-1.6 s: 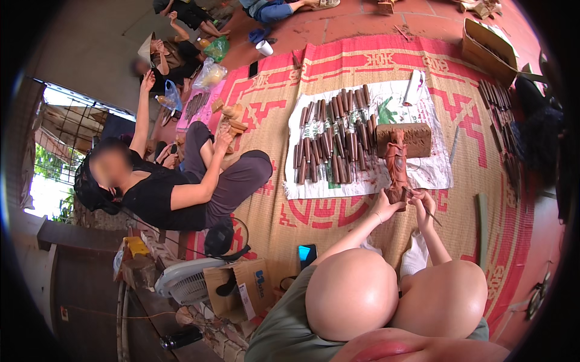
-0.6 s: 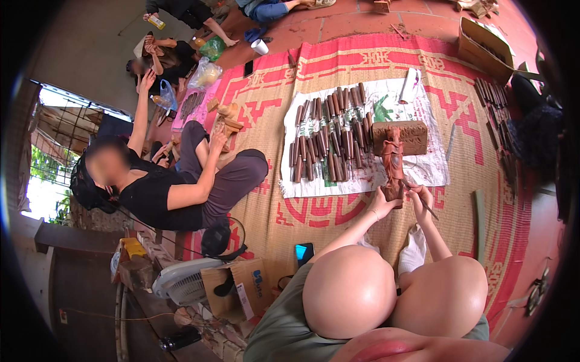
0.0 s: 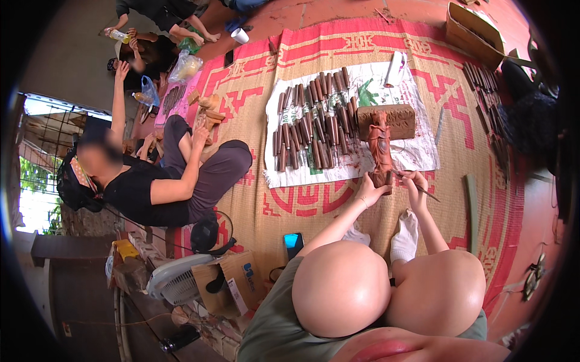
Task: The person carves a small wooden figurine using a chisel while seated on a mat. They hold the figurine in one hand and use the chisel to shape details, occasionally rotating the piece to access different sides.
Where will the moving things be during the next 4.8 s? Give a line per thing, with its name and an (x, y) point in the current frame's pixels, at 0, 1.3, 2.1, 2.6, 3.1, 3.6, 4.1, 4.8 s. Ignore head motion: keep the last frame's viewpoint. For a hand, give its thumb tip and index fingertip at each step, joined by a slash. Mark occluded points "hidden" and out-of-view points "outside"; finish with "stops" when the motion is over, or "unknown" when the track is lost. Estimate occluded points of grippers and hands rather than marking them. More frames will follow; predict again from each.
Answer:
dark flat carving chisel: (419, 187) (421, 192) (419, 203) (411, 198) (412, 194) (410, 203) (411, 197) (413, 198)
left hand: (390, 187)/(366, 172) (390, 186)/(366, 171) (387, 187)/(369, 171) (380, 192)/(370, 179) (384, 192)/(370, 176) (381, 188)/(375, 179) (382, 192)/(370, 175) (384, 193)/(372, 176)
right hand: (404, 178)/(405, 180) (406, 181)/(406, 182) (408, 196)/(407, 199) (399, 190)/(400, 191) (400, 188)/(402, 193) (397, 195)/(400, 199) (398, 190)/(402, 194) (399, 190)/(401, 193)

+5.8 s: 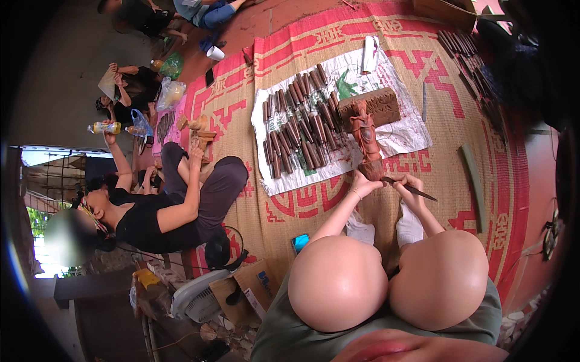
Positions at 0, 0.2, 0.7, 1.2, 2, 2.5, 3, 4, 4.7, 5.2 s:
dark flat carving chisel: (411, 189) (411, 181) (408, 190) (412, 182) (417, 178) (418, 185) (415, 186) (406, 188) (409, 181) (405, 185)
right hand: (397, 182)/(400, 186) (395, 176)/(399, 180) (393, 182)/(398, 187) (400, 175)/(404, 180) (402, 171)/(405, 176) (403, 174)/(406, 180) (402, 180)/(405, 184) (392, 181)/(395, 185) stops

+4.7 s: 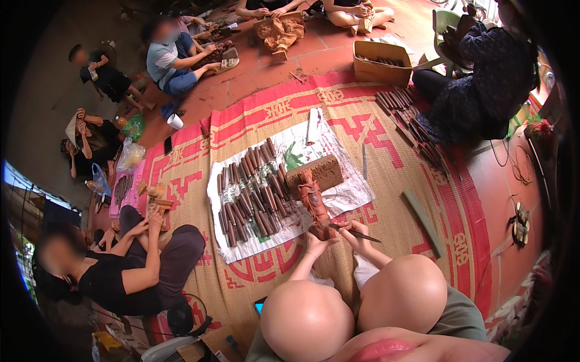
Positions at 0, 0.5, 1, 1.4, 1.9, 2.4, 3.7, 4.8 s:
left hand: (336, 239)/(309, 227) (337, 238)/(309, 227) (326, 241)/(307, 226) (137, 208)/(119, 213) (243, 223)/(233, 205) (331, 246)/(311, 222) (328, 242)/(311, 219) (325, 243)/(311, 220)

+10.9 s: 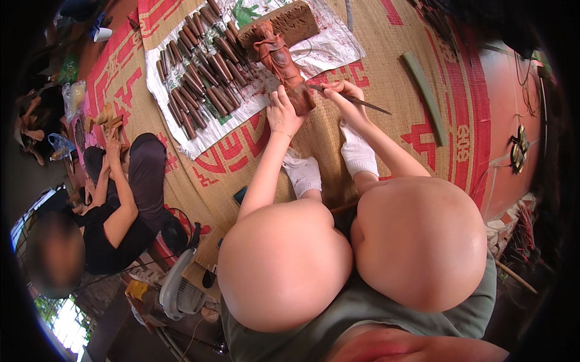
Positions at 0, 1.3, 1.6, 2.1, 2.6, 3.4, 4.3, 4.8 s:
dark flat carving chisel: (350, 98) (347, 108) (348, 114) (340, 101) (342, 112) (348, 107) (340, 105) (344, 117)
right hand: (327, 95)/(331, 99) (323, 104)/(329, 109) (324, 109)/(330, 114) (323, 104)/(326, 109) (321, 104)/(325, 108) (327, 103)/(332, 107) (320, 106)/(327, 107) (323, 118)/(330, 117)

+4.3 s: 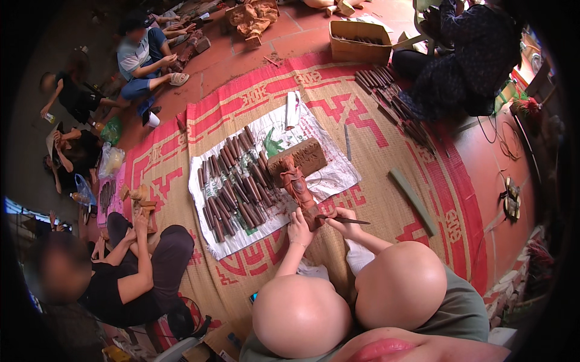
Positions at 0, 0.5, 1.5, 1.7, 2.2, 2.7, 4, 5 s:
dark flat carving chisel: (344, 220) (348, 229) (343, 227) (346, 220) (349, 221) (351, 225) stops

